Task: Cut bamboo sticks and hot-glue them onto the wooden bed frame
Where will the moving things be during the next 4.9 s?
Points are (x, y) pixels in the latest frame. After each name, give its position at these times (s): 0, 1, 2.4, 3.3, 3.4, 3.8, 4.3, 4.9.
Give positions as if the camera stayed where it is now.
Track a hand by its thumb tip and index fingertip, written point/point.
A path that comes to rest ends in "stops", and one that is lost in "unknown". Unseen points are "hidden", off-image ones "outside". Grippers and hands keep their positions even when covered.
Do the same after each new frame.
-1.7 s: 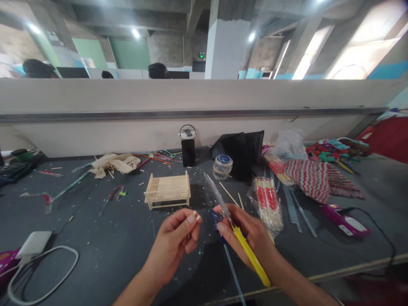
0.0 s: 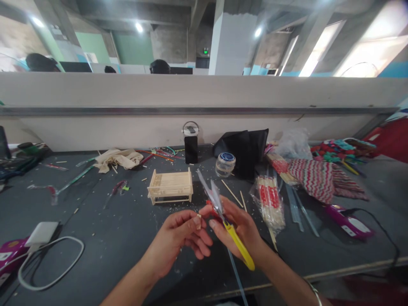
red and yellow handled scissors: (224, 221) (217, 229) (218, 233) (220, 236) (220, 236) (224, 231) (221, 233) (221, 237)
short bamboo stick piece: (198, 217) (189, 216) hidden hidden hidden hidden hidden hidden
left hand: (202, 217)/(205, 228) (190, 218)/(194, 222) (191, 226)/(195, 234) (191, 228)/(192, 240) (191, 228)/(191, 239) (192, 222)/(191, 236) (192, 227)/(187, 242) (193, 227)/(191, 243)
right hand: (213, 221)/(208, 193) (219, 227)/(201, 211) (224, 234)/(200, 214) (224, 240)/(203, 215) (224, 241)/(204, 217) (228, 231)/(208, 213) (228, 236)/(204, 216) (227, 242)/(206, 221)

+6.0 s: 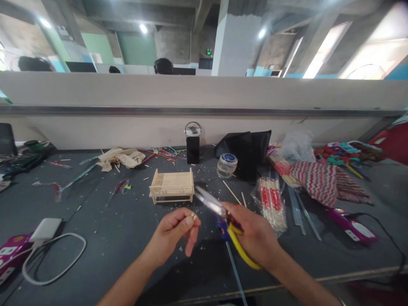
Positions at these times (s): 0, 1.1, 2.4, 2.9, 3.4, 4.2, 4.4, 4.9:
red and yellow handled scissors: (229, 221) (255, 211) (251, 212) stops
blue hot glue gun: (223, 228) (223, 228) (262, 198) (217, 204) (213, 206) stops
short bamboo stick piece: (194, 217) (179, 220) (189, 202) stops
left hand: (194, 218)/(197, 227) (180, 220)/(183, 220) (194, 205)/(194, 205) (186, 203)/(188, 201) stops
right hand: (232, 222)/(220, 206) (257, 227)/(237, 207) (257, 206)/(250, 191) (215, 207)/(211, 193) (212, 214)/(208, 200) stops

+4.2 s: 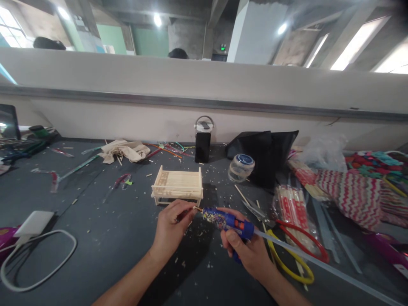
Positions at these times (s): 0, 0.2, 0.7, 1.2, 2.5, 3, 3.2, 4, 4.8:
left hand: (194, 210)/(198, 208) (195, 210)/(199, 208) (195, 209)/(198, 208) (195, 210)/(198, 209) (194, 210)/(192, 210) (191, 210)/(190, 212) (194, 209)/(194, 203) (195, 209)/(196, 207) (195, 209)/(197, 208)

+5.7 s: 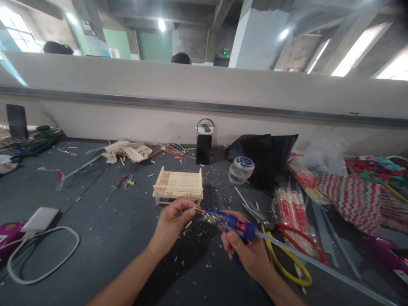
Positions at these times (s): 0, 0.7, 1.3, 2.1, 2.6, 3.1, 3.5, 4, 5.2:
blue hot glue gun: (234, 224) (252, 223) (240, 233) stops
short bamboo stick piece: (194, 208) (191, 205) (183, 201) (196, 201) (194, 200) (196, 199) (198, 194) (196, 193) (195, 191)
left hand: (196, 209)/(196, 208) (191, 206)/(191, 206) (182, 204)/(181, 200) (195, 202)/(194, 199) (194, 200)/(193, 200) (194, 200)/(195, 198) (183, 186)/(183, 184) (182, 193)/(198, 178) (190, 191)/(196, 190)
right hand: (227, 230)/(222, 216) (237, 226)/(241, 205) (248, 241)/(237, 210) (197, 206)/(197, 207) (196, 204)/(194, 204) (198, 204)/(195, 203) (202, 197)/(198, 199) (199, 196)/(196, 198) (198, 195)/(195, 196)

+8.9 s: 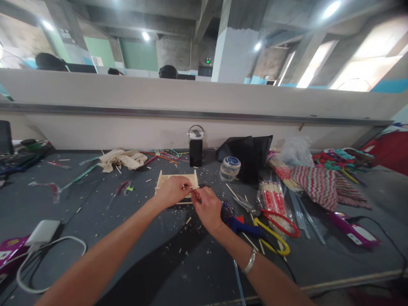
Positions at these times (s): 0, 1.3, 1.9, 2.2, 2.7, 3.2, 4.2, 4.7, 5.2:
right hand: (193, 192)/(194, 195) (202, 194)/(198, 194) (192, 193)/(194, 195) stops

